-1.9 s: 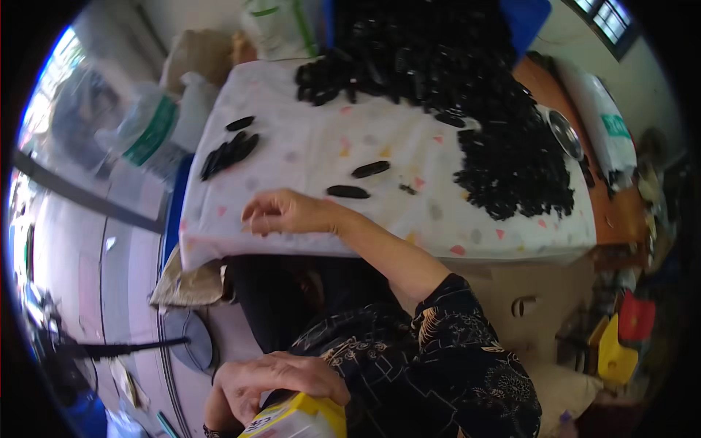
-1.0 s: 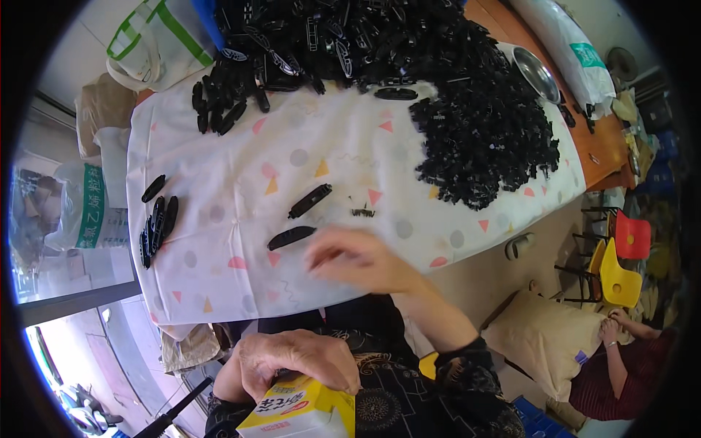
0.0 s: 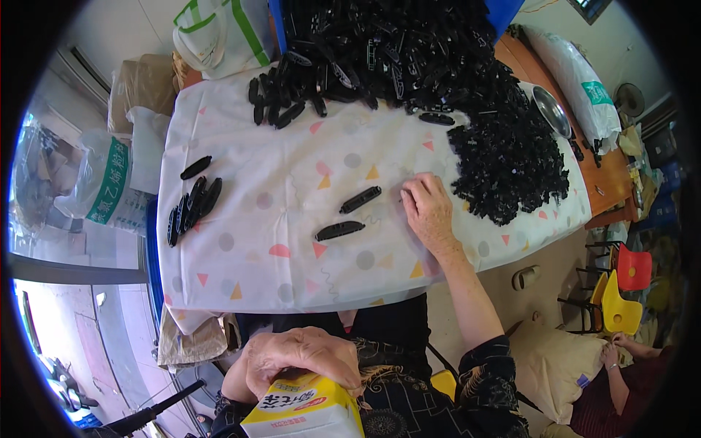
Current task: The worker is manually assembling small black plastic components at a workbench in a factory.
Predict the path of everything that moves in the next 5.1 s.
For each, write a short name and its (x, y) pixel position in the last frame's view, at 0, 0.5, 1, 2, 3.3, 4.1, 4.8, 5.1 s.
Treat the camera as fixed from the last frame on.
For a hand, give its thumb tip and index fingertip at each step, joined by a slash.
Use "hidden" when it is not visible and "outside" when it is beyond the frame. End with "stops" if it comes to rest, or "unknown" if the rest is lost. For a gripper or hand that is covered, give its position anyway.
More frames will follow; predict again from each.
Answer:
yellow drink carton: (303, 407) (341, 386) (336, 385) (328, 289) outside outside outside (237, 430)
left hand: (273, 414)/(348, 389) (291, 397)/(372, 369) (276, 389)/(368, 367) (284, 291)/(319, 254) (272, 404)/(270, 341) (268, 425)/(264, 376) (255, 405)/(249, 359) (252, 385)/(252, 345)

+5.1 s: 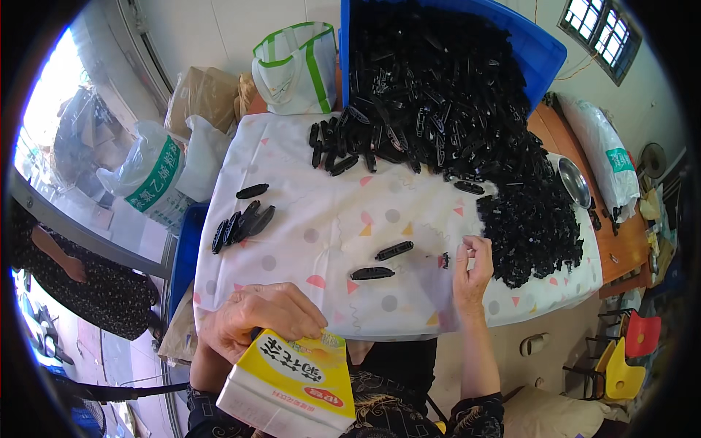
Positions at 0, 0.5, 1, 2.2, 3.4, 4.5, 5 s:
yellow drink carton: (290, 384) (287, 153) (276, 123) (284, 119) stops
left hand: (284, 373)/(296, 338) (284, 175)/(278, 152) (279, 136)/(268, 126) (258, 149)/(256, 135) (250, 142)/(241, 128) (252, 205)/(246, 181) (240, 288)/(229, 276)
right hand: (464, 248)/(466, 239) (450, 245)/(451, 243) (449, 248)/(448, 249) (455, 243)/(454, 243) (466, 249)/(464, 249) (455, 241)/(457, 239) (454, 238)/(457, 234)

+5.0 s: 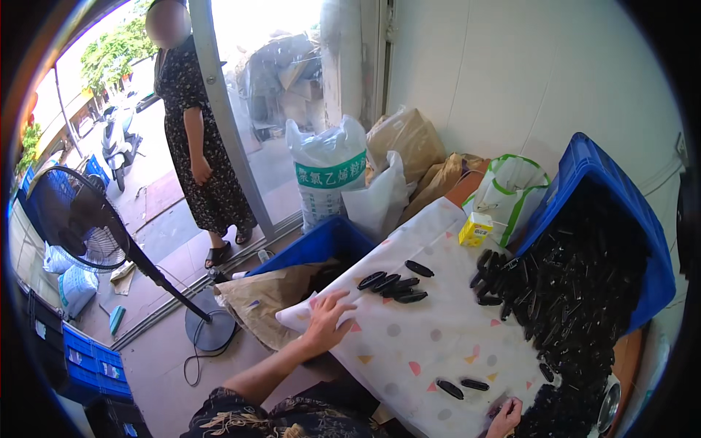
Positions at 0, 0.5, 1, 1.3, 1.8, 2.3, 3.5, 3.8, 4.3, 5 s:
black oblong plastic clip: (450, 389) (450, 389) (450, 389) (450, 389) (450, 389) (450, 389) (459, 356) (448, 350) (436, 341) (471, 371)
left hand: (350, 323)/(352, 310) (351, 336)/(355, 328) (352, 344)/(355, 335) (355, 344)/(360, 330) (419, 300)/(428, 278) (326, 261)/(330, 252) (452, 355)/(458, 344) (443, 343)/(451, 335) (434, 327)/(445, 329) (468, 377)/(474, 361)
right hand: (510, 399)/(513, 397) (510, 398)/(513, 398) (510, 404)/(509, 404) (511, 400)/(510, 401) (511, 405)/(510, 405) (510, 401)/(511, 400) (493, 395)/(501, 397) (493, 399)/(499, 399) stops

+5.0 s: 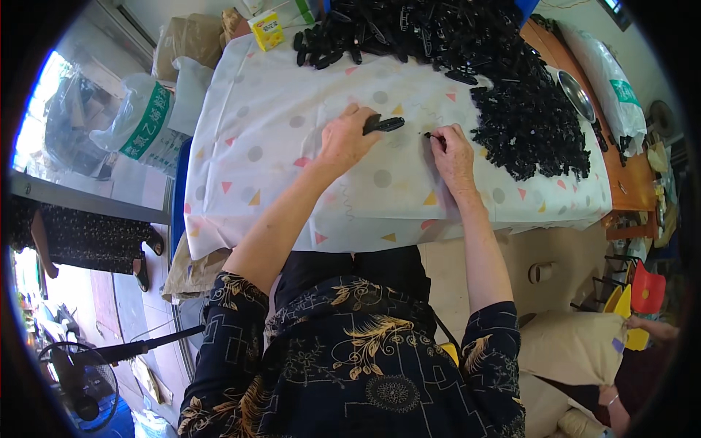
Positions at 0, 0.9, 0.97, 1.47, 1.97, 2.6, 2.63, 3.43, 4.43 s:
black oblong plastic clip: (370, 124) (247, 142) stops
black oblong plastic clip: (390, 125) (269, 141) stops
small black plastic insert: (429, 136) (375, 96) (376, 100) (377, 98) (358, 126) hidden hidden hidden hidden
black oblong plastic clip: (301, 56) (301, 56) (301, 56) (284, 60) (347, 119) (340, 136) (340, 136) (344, 142) hidden
left hand: (378, 134)/(369, 117) (280, 97)/(273, 88) (287, 81)/(280, 73) (287, 68)/(276, 68) (356, 139)/(348, 127) (354, 157)/(335, 128) (354, 158)/(336, 128) (351, 166)/(338, 129) (328, 69)/(326, 60)
right hand: (436, 140)/(439, 135) (384, 98)/(382, 95) (383, 101)/(382, 98) (380, 101)/(380, 97) (362, 127)/(362, 126) (348, 145)/(349, 144) (348, 145)/(349, 144) (345, 151)/(343, 136) (468, 102)/(470, 95)

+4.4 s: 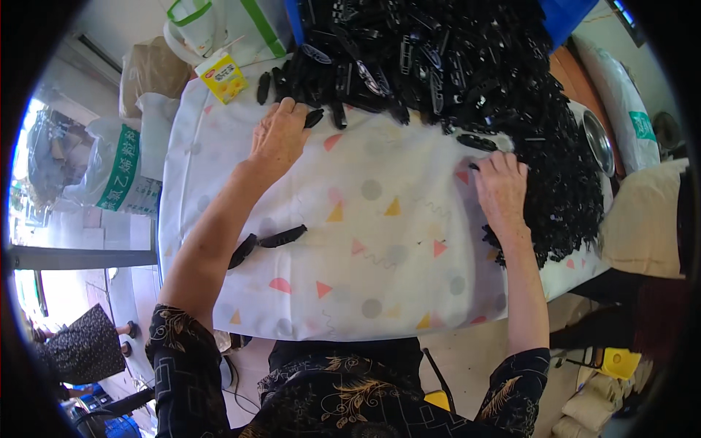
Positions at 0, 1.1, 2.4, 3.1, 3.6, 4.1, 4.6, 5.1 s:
black oblong plastic clip: (310, 119) (403, 306) (406, 282) (386, 248) stops
small black plastic insert: (474, 166) (419, 310) hidden hidden hidden hidden hidden hidden
black oblong plastic clip: (476, 142) (476, 142) (476, 142) (476, 142) (470, 151) (427, 239) (409, 290) (433, 308)
small black plastic insert: hidden hidden hidden hidden (493, 160) (453, 220) (430, 287) (446, 295)
left hand: (302, 130)/(299, 118) (389, 303)/(405, 289) (401, 314)/(404, 263) (425, 228)/(436, 205) (448, 157)/(456, 148) (439, 242)/(434, 233) (418, 305)/(422, 264) (432, 319)/(442, 272)
right hand: (479, 172)/(483, 163) (434, 312)/(430, 318) (399, 303)/(407, 265) (500, 178)/(509, 173) (496, 167)/(501, 163) (464, 229)/(469, 225) (440, 297)/(436, 302) (459, 298)/(456, 299)

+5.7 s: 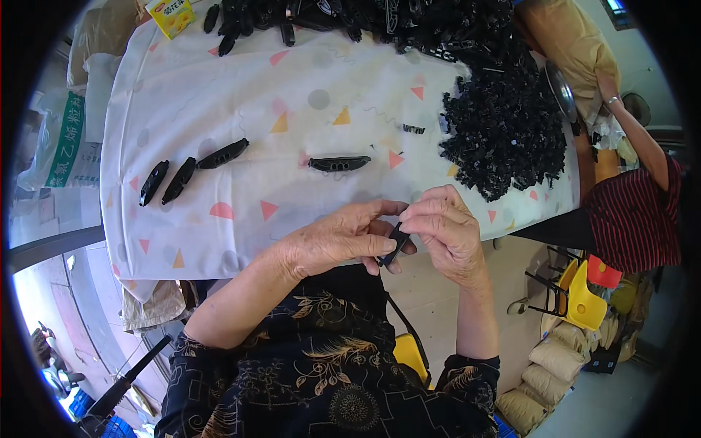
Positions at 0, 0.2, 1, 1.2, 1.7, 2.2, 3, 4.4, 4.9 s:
black oblong plastic clip: (393, 241) (396, 223) (404, 170) (395, 161) (318, 108) stops
black oblong plastic clip: hidden hidden (355, 24) (355, 24) (352, 30) (371, 94) (406, 219) (402, 230) (395, 189)
small black plastic insert: (413, 129) (413, 129) (413, 129) (413, 129) (409, 119) (438, 161) (422, 227) hidden hidden
left hand: (398, 246)/(409, 213) (396, 239)/(404, 202) (393, 200)/(417, 148) (385, 189)/(412, 146) (333, 26)/(352, 19) (368, 59)/(376, 72) (400, 226)/(415, 186) (398, 251)/(408, 209) (391, 220)/(409, 164)
right hand: (411, 232)/(407, 229) (412, 225)/(405, 219) (392, 186)/(401, 154) (396, 175)/(399, 145) (418, 128)/(421, 119) (449, 175)/(454, 170) (425, 234)/(431, 240) (410, 240)/(420, 214) (390, 207)/(397, 170)

